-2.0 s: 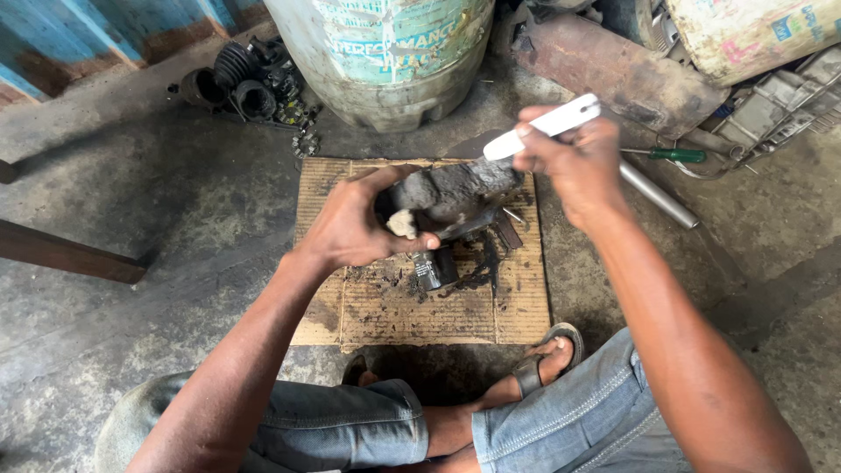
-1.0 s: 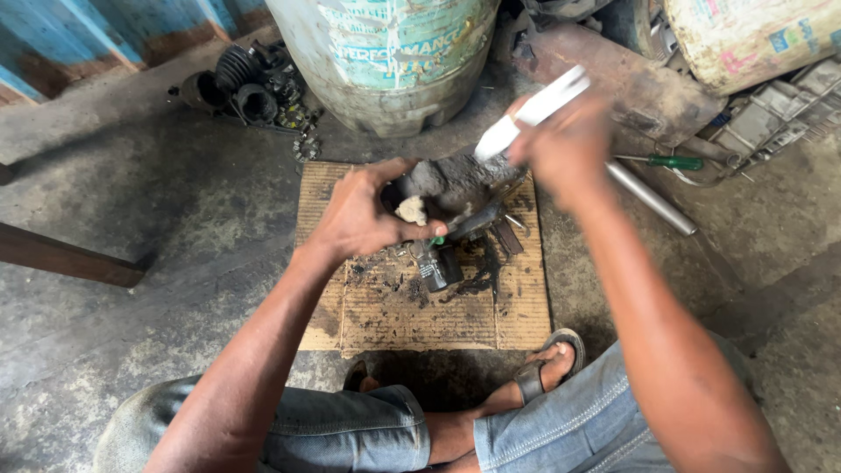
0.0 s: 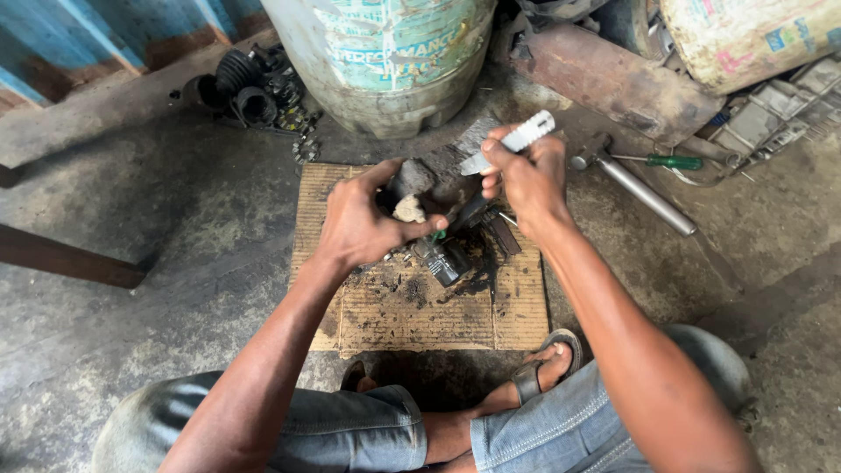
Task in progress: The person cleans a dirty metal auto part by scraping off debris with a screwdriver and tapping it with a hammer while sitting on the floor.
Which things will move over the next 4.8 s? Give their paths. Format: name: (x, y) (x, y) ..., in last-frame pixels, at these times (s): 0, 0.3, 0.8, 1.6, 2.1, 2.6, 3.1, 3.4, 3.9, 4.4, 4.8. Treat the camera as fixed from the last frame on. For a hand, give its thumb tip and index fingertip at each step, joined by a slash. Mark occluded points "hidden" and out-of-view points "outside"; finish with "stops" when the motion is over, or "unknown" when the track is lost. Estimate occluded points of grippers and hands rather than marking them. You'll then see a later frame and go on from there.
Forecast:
flat steel scraper blade: (507, 143) (506, 145) (566, 117) (502, 147) (515, 138) (497, 149) (529, 134) (520, 136) (501, 149) (539, 131) (544, 129)
left hand: (441, 230)/(395, 162) (440, 226)/(394, 155) (438, 231)/(387, 157) (445, 229)/(400, 157) (430, 221)/(380, 155) (433, 228)/(393, 164) (430, 231)/(384, 160) stops
right hand: (491, 145)/(485, 142) (486, 145)/(486, 141) (547, 110)/(541, 105) (480, 149)/(479, 144) (500, 134)/(497, 131) (474, 149)/(476, 143) (508, 130)/(505, 125) (500, 136)/(497, 132) (478, 146)/(479, 143) (516, 127)/(512, 122) (524, 123)/(516, 121)

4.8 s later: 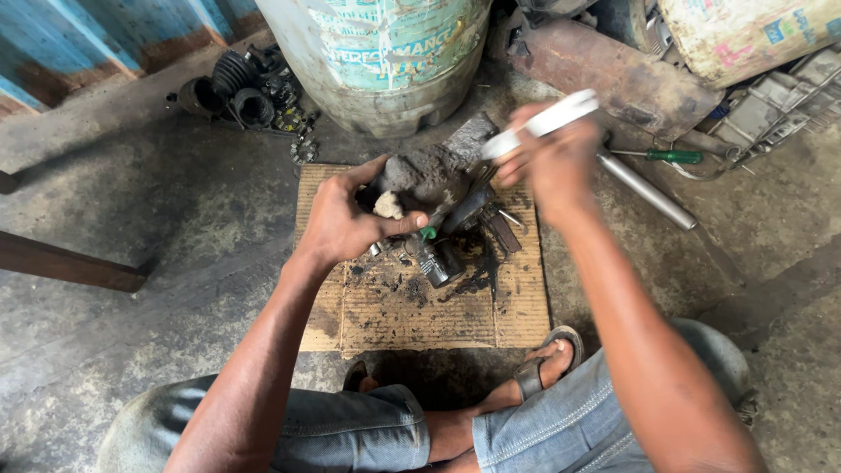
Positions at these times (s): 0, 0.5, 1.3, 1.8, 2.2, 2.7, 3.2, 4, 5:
grimy metal auto part with attached black oil filter: (428, 187) (433, 190) (433, 193) (432, 191) (435, 190) (432, 192) (432, 192) (387, 226) (388, 226)
flat steel scraper blade: (539, 125) (509, 133) (515, 148) (514, 151) (513, 154) (522, 134) (538, 141) (502, 197) (487, 211)
left hand: (424, 228)/(380, 159) (430, 237)/(389, 162) (430, 237)/(410, 180) (431, 233)/(401, 164) (437, 231)/(394, 157) (429, 238)/(391, 163) (427, 236)/(398, 164) (376, 268)/(376, 197) (383, 257)/(390, 192)
right hand: (518, 119)/(510, 117) (487, 138)/(483, 130) (489, 146)/(488, 140) (491, 147)/(492, 138) (495, 148)/(499, 140) (499, 138)/(496, 128) (539, 138)/(536, 119) (494, 215)/(492, 200) (480, 224)/(481, 220)

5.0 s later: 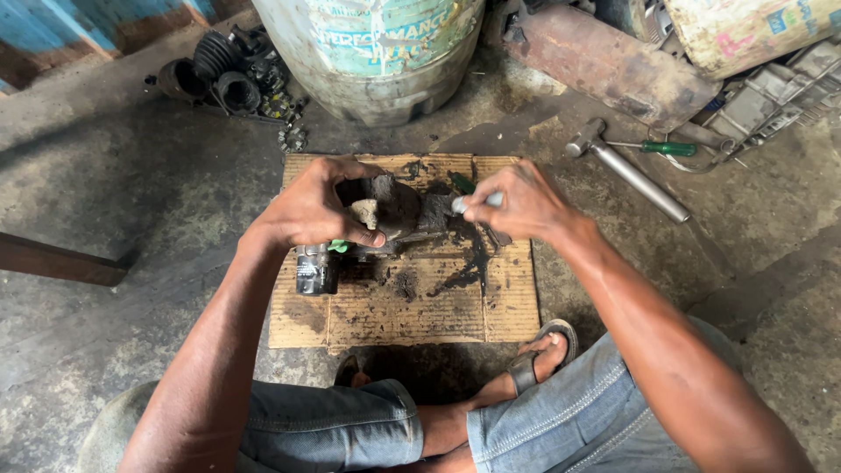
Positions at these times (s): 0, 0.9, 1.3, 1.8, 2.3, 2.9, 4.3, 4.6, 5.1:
flat steel scraper blade: (481, 201) (506, 196) (513, 192) (467, 216) (504, 198) (496, 215) (504, 259) stops
steel-handled hammer: (632, 175) (632, 175) (632, 175) (632, 175) (632, 175) (632, 175) (643, 161) (603, 206) (588, 197)
left hand: (376, 248)/(383, 181) (370, 257)/(382, 182) (371, 259)/(380, 185) (375, 256)/(381, 185) (378, 259)/(386, 187) (403, 239)/(402, 182) (403, 253)/(399, 220) (401, 230)/(402, 215) (398, 235)/(402, 211)
right hand: (474, 215)/(475, 210) (491, 205)/(494, 200) (499, 203)/(498, 196) (459, 229)/(459, 225) (494, 210)/(497, 205) (498, 228)/(502, 225) (613, 192)/(644, 158) (563, 228)/(566, 214) (540, 223)/(560, 204)

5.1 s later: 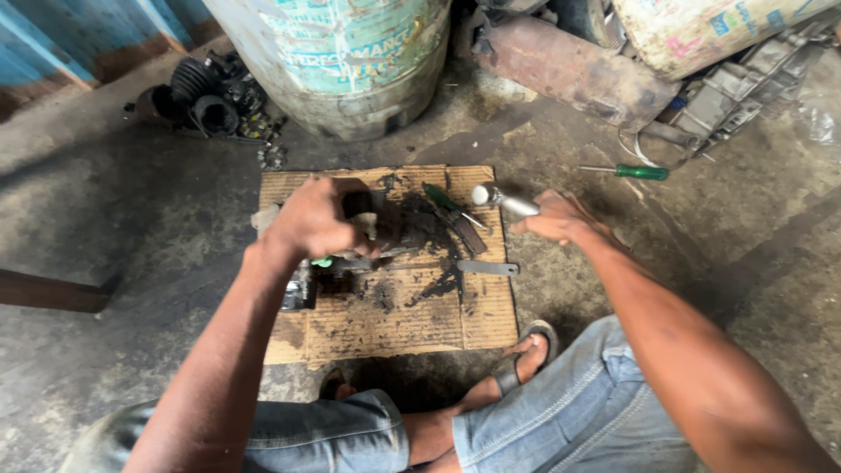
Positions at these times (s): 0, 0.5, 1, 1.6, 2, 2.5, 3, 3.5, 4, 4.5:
steel-handled hammer: (526, 209) (472, 233) (476, 231) (472, 236) (472, 231) (472, 219) (466, 227) (477, 221) (478, 232) (473, 237)
left hand: (371, 250)/(375, 226) (371, 248)/(369, 227) (371, 243)/(371, 211) (370, 248)/(370, 219) (371, 248)/(369, 207) stops
right hand: (517, 230)/(536, 210) (467, 248)/(473, 238) (461, 240)/(480, 233) (457, 247)/(473, 238) (456, 236)/(474, 238) (451, 223)/(469, 228) (451, 232)/(470, 237) (464, 225)/(481, 233) (459, 235)/(477, 244) (456, 243)/(476, 241)

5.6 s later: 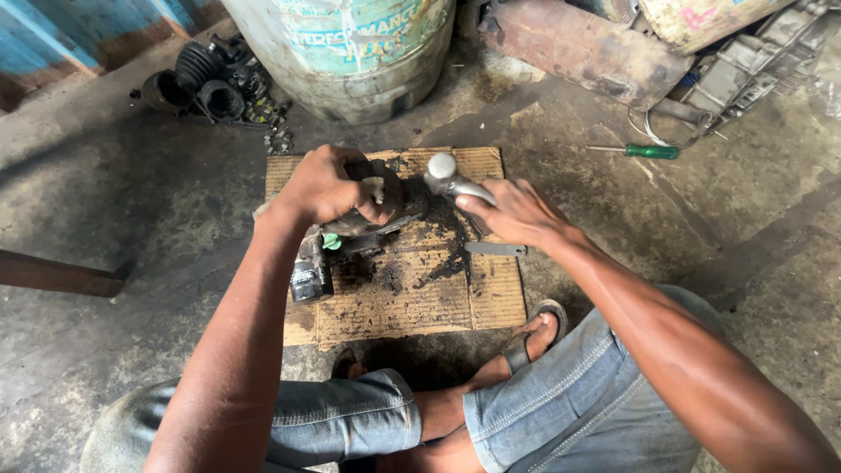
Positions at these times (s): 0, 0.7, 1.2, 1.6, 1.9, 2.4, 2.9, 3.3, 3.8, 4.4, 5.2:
steel-handled hammer: (481, 196) (477, 191) (470, 198) (456, 208) (471, 204) (460, 224) (475, 213) (468, 232) (478, 212) (474, 237) (460, 249)
right hand: (466, 202)/(486, 210) (464, 195)/(480, 206) (451, 191)/(463, 208) (444, 200)/(456, 210) (454, 188)/(464, 212) (441, 195)/(451, 224) (450, 195)/(459, 215) (463, 177)/(449, 222) (483, 154)/(461, 196) (450, 182)/(453, 224) (437, 201)/(441, 235)

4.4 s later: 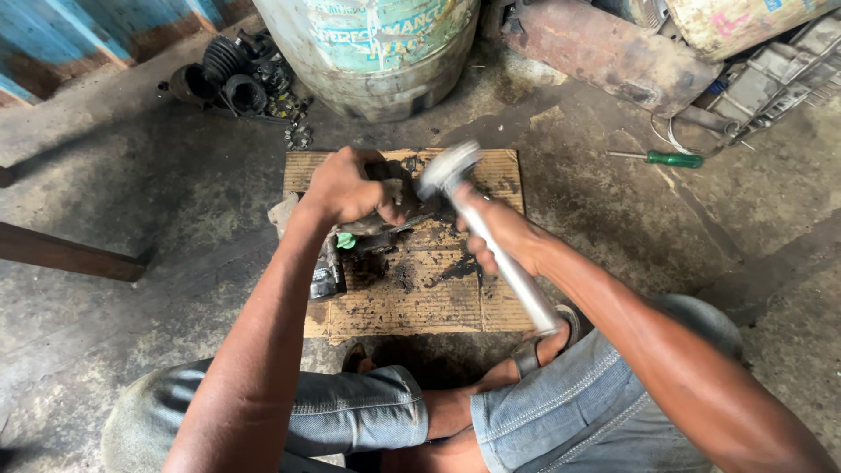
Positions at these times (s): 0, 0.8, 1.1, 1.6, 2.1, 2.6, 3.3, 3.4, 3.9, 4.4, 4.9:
flat steel scraper blade: (497, 250) (497, 250) (497, 250) (497, 250) (497, 250) (514, 251) (511, 221) (508, 191) (496, 162) (464, 137) (469, 127)
steel-handled hammer: (494, 242) (477, 253) (487, 233) (490, 248) (581, 201) (576, 223) stops
left hand: (394, 212)/(384, 181) (391, 215)/(385, 176) (391, 216)/(384, 177) (391, 212)/(386, 178) (398, 224)/(382, 174) (394, 229)/(394, 185) (428, 218)/(383, 132) (429, 178)/(384, 130) (393, 141)/(382, 152) (398, 144)/(388, 163) (396, 144)/(388, 160)
right hand: (468, 184)/(469, 226) (454, 203)/(456, 237) (456, 204)/(458, 223) (453, 214)/(457, 234) (562, 211)/(571, 195) (526, 265)/(527, 239) (530, 219)/(523, 217) (511, 188)/(508, 181) (548, 132)/(526, 154) (518, 122)/(513, 140) (528, 111)/(518, 133)

